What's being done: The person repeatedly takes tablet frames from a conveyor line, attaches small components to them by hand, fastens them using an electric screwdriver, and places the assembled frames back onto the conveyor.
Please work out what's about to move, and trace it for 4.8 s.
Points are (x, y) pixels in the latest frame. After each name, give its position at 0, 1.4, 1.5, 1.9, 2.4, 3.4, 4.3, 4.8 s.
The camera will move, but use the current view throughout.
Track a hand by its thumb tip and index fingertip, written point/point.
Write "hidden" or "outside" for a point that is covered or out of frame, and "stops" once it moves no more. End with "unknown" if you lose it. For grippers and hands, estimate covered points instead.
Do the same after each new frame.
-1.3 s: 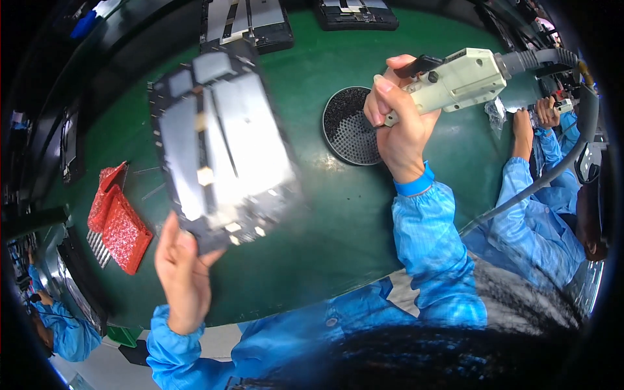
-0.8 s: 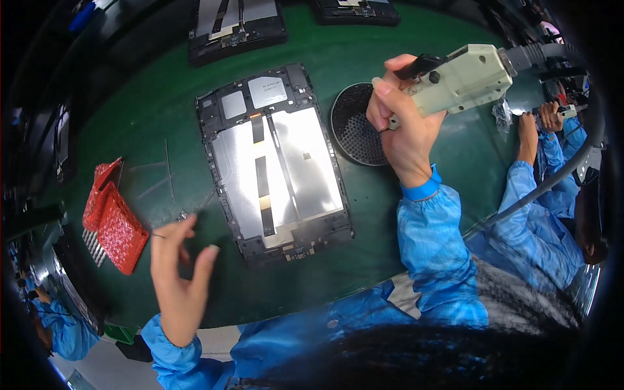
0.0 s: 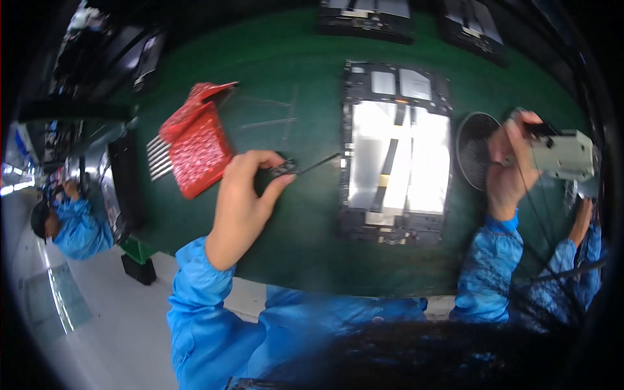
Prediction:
pale green electric screwdriver: (558, 155) (500, 151) (495, 154) (473, 165) (454, 164) (435, 149) (565, 170) (547, 148)
small component with black flex cable: (291, 170) hidden hidden (320, 177) (324, 175) (324, 177) hidden hidden
left hand: (286, 180)/(276, 162) (338, 192)/(348, 175) (340, 194)/(350, 177) (347, 195)/(336, 173) (346, 194)/(336, 173) (346, 196)/(336, 178) (339, 195)/(332, 162) (333, 198)/(326, 163)
right hand: (513, 125)/(520, 110) (403, 125)/(418, 91) unknown

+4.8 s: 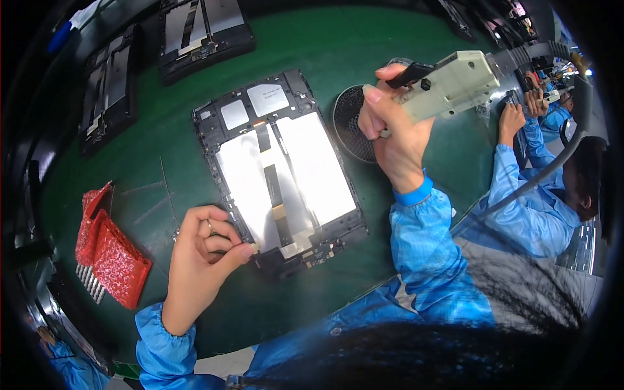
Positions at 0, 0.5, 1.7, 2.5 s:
pale green electric screwdriver: (447, 89) (455, 94) (279, 299) (280, 285)
left hand: (249, 249)/(225, 219) (250, 250)/(228, 220) (250, 239)/(234, 220) (252, 238)/(239, 217)
right hand: (371, 92)/(378, 73) (380, 92)/(389, 71) (250, 268)/(240, 244) (247, 255)/(247, 229)

